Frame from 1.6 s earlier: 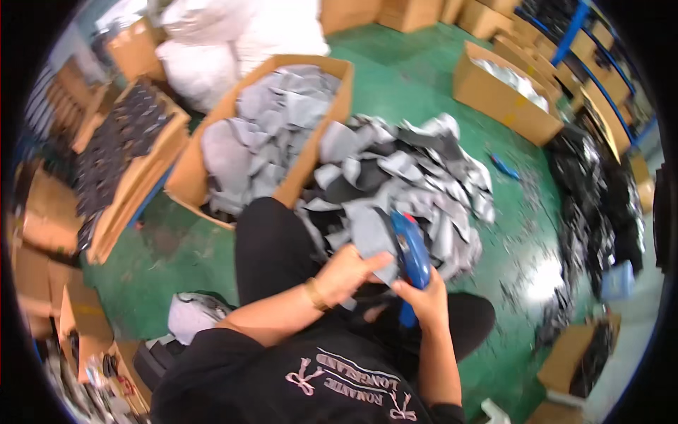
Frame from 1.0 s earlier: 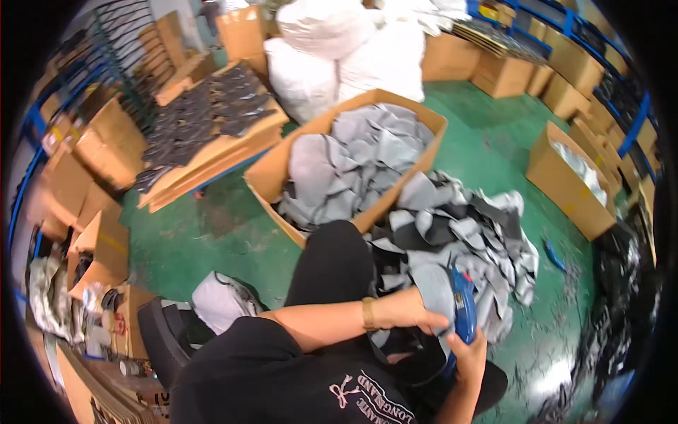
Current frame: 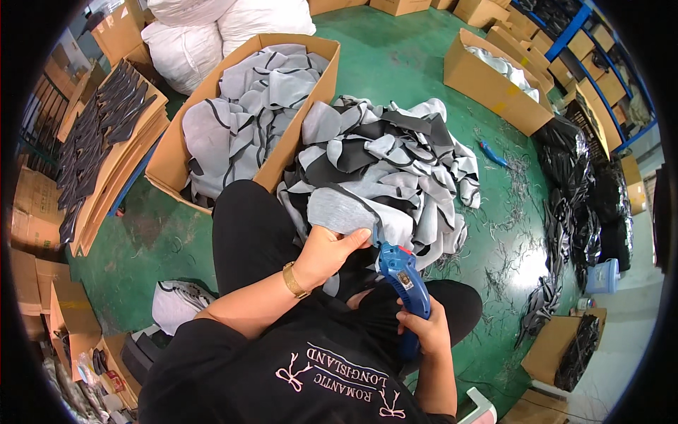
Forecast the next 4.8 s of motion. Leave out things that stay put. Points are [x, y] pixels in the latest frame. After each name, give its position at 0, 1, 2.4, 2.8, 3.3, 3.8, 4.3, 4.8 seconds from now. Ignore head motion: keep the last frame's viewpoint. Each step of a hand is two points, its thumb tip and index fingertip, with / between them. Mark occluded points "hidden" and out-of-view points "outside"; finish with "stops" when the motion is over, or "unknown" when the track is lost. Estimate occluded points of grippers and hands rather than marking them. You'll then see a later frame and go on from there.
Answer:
blue electric scissors: [408, 285] [415, 249] [413, 299] [415, 296] [429, 246] [425, 251] [411, 297] [427, 281]
gray fabric piece with black trim: [350, 213] [359, 227] [356, 218] [357, 225] [372, 241] [361, 255] [360, 258] [366, 252]
left hand: [365, 232]/[367, 221] [374, 238]/[376, 223] [368, 232]/[372, 214] [369, 242]/[375, 223] [376, 263]/[385, 248] [376, 230]/[382, 220] [379, 234]/[388, 223] [381, 240]/[388, 221]
right hand: [398, 317]/[401, 301] [399, 280]/[407, 265] [404, 331]/[404, 315] [405, 328]/[406, 313] [411, 282]/[416, 265] [415, 285]/[411, 271] [406, 327]/[400, 317] [422, 313]/[412, 302]

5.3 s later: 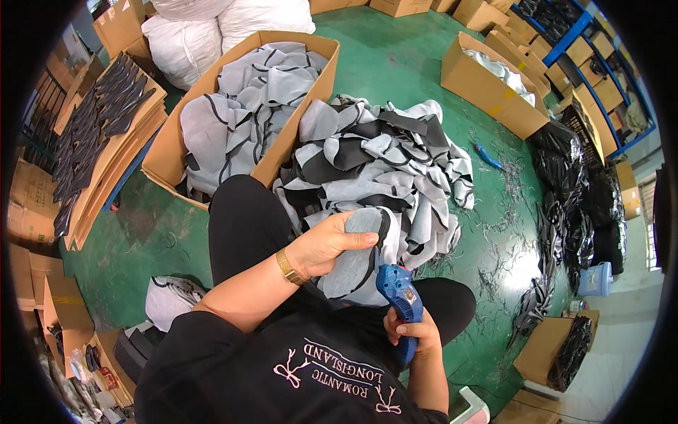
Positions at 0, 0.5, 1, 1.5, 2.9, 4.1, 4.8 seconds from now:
blue electric scissors: [406, 299] [411, 287] [422, 286] [416, 290] [404, 241] [413, 282] [423, 243]
gray fabric piece with black trim: [356, 260] [364, 246] [369, 243] [367, 247] [364, 285] [353, 218] [358, 233]
left hand: [377, 237]/[388, 222] [382, 254]/[390, 231] [375, 225]/[384, 219] [375, 236]/[377, 228] [365, 222]/[378, 227] [369, 232]/[375, 220] [363, 254]/[374, 244]
right hand: [399, 332]/[394, 321] [406, 320]/[398, 310] [409, 315]/[414, 297] [405, 322]/[408, 306] [386, 280]/[397, 260] [403, 316]/[403, 298] [406, 275]/[406, 263]

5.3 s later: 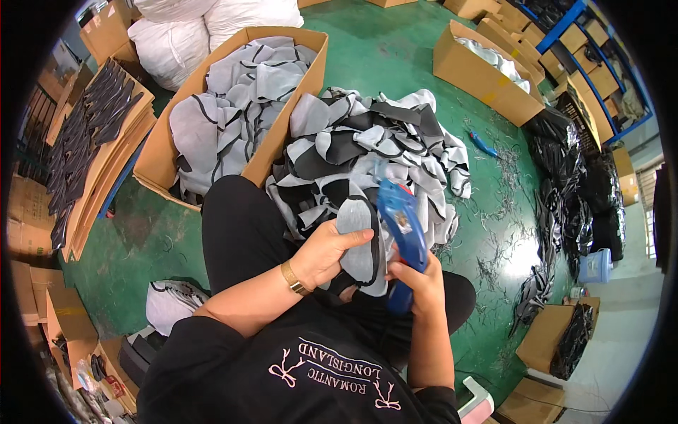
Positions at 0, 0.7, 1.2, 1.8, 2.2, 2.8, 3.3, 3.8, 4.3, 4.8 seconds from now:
blue electric scissors: [407, 231] [408, 292] [427, 240] [423, 259] [414, 281] [443, 244] [455, 237] [442, 231] [443, 224] [426, 227]
gray fabric piece with black trim: [360, 242] [364, 224] [370, 230] [359, 232] [349, 256] [321, 200] [194, 117] stops
gray fabric piece with black trim: hidden hidden hidden hidden hidden hidden hidden [362, 241] [371, 282] [348, 223]
left hand: [370, 231]/[376, 225] [374, 240]/[380, 227] [381, 251]/[385, 238] [365, 229]/[369, 226] [360, 240]/[365, 231] [277, 168]/[272, 169] [331, 218]/[326, 209] [366, 237]/[364, 228] [349, 283]/[361, 285] [356, 232]/[364, 225]
right hand: [393, 269]/[397, 255] [404, 324]/[397, 311] [407, 275]/[412, 261] [412, 286]/[414, 271] [409, 309]/[411, 293] [433, 275]/[427, 260] [448, 262]/[441, 249] [432, 259]/[428, 245] [430, 253]/[427, 237] [408, 255]/[412, 238]

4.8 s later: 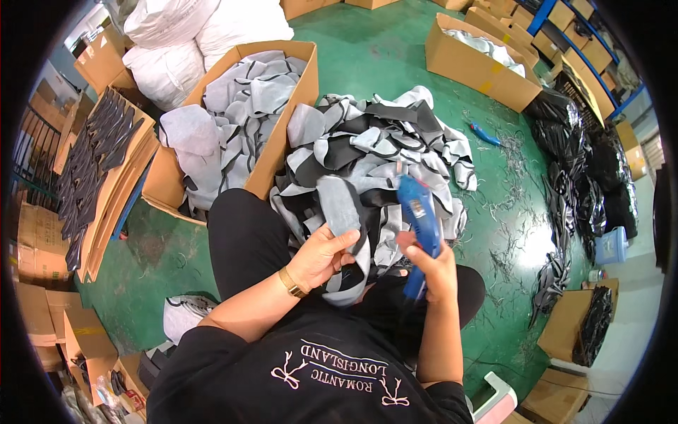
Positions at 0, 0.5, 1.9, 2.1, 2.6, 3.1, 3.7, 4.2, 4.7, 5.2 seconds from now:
blue electric scissors: [423, 220] [399, 227] [403, 276] [402, 275] [413, 219] [417, 254] [405, 281] [405, 280] [406, 274] [412, 240]
gray fabric piece with black trim: [343, 225] [331, 204] [328, 209] [330, 210] [354, 223] [340, 216] [334, 207] [337, 209] [338, 213] [350, 226]
left hand: [352, 232]/[360, 225] [350, 225]/[355, 221] [356, 232]/[356, 221] [355, 231]/[356, 233] [365, 252]/[368, 236] [351, 216]/[351, 208] [348, 213]/[349, 202] [352, 221]/[353, 207] [355, 234]/[355, 221] [357, 253]/[359, 237]
right hand: [406, 250]/[410, 233] [390, 263]/[398, 245] [397, 309]/[399, 293] [397, 308]/[398, 293] [390, 258]/[405, 241] [405, 288]/[407, 272] [401, 312]/[402, 296] [402, 311]/[402, 295] [402, 310]/[402, 290] [399, 276]/[399, 262]

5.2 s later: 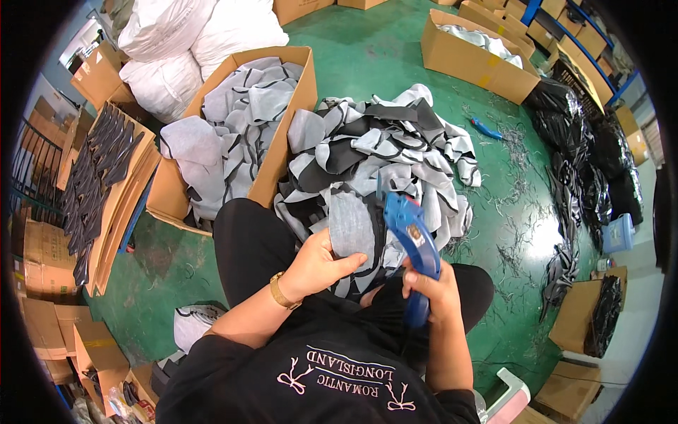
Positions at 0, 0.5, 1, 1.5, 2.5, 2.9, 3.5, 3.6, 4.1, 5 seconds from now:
blue electric scissors: [417, 242] [410, 227] [410, 285] [416, 269] [410, 284] [433, 258] [412, 278] [411, 277] [413, 274] [412, 266]
gray fabric piece with black trim: [354, 231] [354, 243] [357, 250] [364, 255] [356, 257] [356, 240] [352, 235] [353, 235] [351, 234] [353, 244]
left hand: [362, 258]/[364, 242] [364, 235]/[369, 222] [363, 227]/[369, 211] [372, 244]/[379, 222] [369, 243]/[377, 216] [353, 217]/[362, 209] [354, 222]/[355, 208] [356, 225]/[357, 209] [359, 236]/[357, 220] [350, 260]/[356, 246]
right hand: [405, 279]/[405, 265] [403, 267]/[402, 247] [414, 317]/[405, 306] [419, 303]/[408, 294] [415, 317]/[404, 308] [421, 295]/[423, 277] [407, 311]/[410, 295] [407, 310]/[411, 294] [411, 309]/[410, 293] [409, 303]/[406, 286]

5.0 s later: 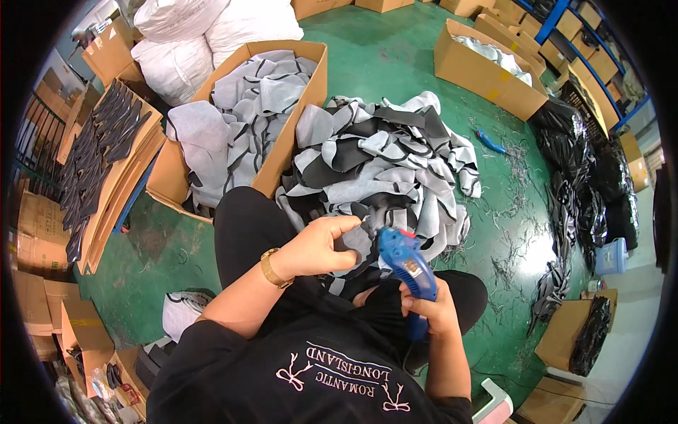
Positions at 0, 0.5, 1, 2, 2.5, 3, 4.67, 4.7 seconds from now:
blue electric scissors: [412, 269] [416, 279] [408, 283] [407, 279] [397, 227] [392, 233] [403, 241] [404, 242]
gray fabric piece with black trim: [357, 242] [354, 239] [355, 240] [355, 252] [371, 265] [367, 257] [357, 225] [357, 224]
left hand: [353, 257]/[360, 244] [359, 224]/[361, 218] [363, 233]/[363, 219] [355, 264]/[362, 249] [366, 245]/[382, 241] [363, 243]/[364, 243] [362, 225]/[372, 215] [361, 224]/[371, 214]
right hand: [406, 305]/[404, 288] [408, 311]/[410, 295] [403, 316]/[404, 301] [405, 315]/[404, 297] [385, 264]/[398, 248] [389, 273]/[397, 253] [401, 279]/[412, 261] [401, 279]/[411, 262]

